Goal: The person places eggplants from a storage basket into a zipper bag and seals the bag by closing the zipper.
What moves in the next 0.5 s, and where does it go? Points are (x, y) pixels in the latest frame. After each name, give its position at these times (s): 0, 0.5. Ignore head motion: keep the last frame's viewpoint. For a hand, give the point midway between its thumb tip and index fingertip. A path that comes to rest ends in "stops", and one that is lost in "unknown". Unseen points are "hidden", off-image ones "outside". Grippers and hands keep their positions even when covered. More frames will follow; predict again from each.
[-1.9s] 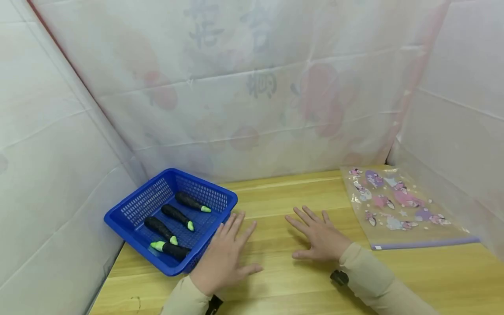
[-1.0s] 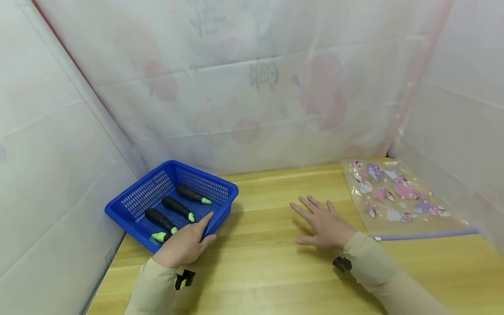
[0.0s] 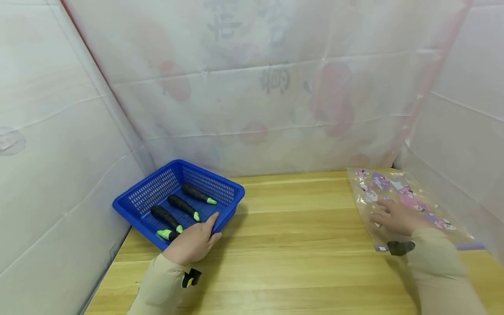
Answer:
right hand: (381, 210) (389, 233)

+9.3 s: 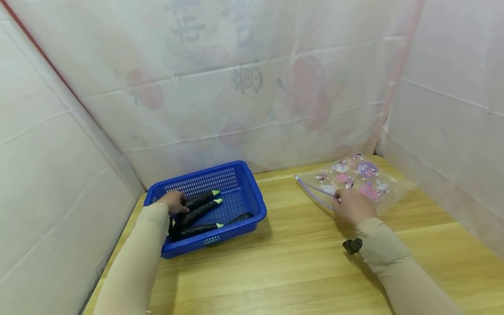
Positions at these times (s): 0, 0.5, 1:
dark eggplant with green stem: (199, 199) (196, 195) (198, 183)
left hand: (194, 207) (191, 203) (193, 191)

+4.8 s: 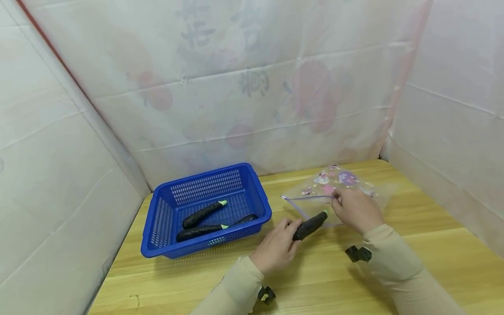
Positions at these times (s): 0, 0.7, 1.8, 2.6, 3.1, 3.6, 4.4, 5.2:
clear patterned zipper bag: (335, 193) (333, 200) (333, 200) (329, 202) stops
dark eggplant with green stem: (309, 227) (322, 229) (327, 217) (318, 212) (316, 211) stops
left hand: (311, 232) (324, 231) (337, 223) (325, 221) (324, 220) (323, 218) (327, 234) (296, 220)
right hand: (342, 200) (340, 202) (341, 203) (339, 211) (341, 223) stops

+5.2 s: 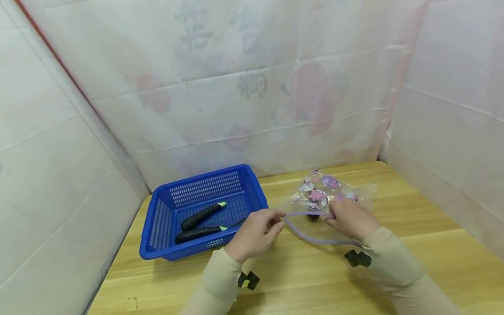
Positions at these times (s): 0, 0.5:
left hand: (294, 222) (274, 209)

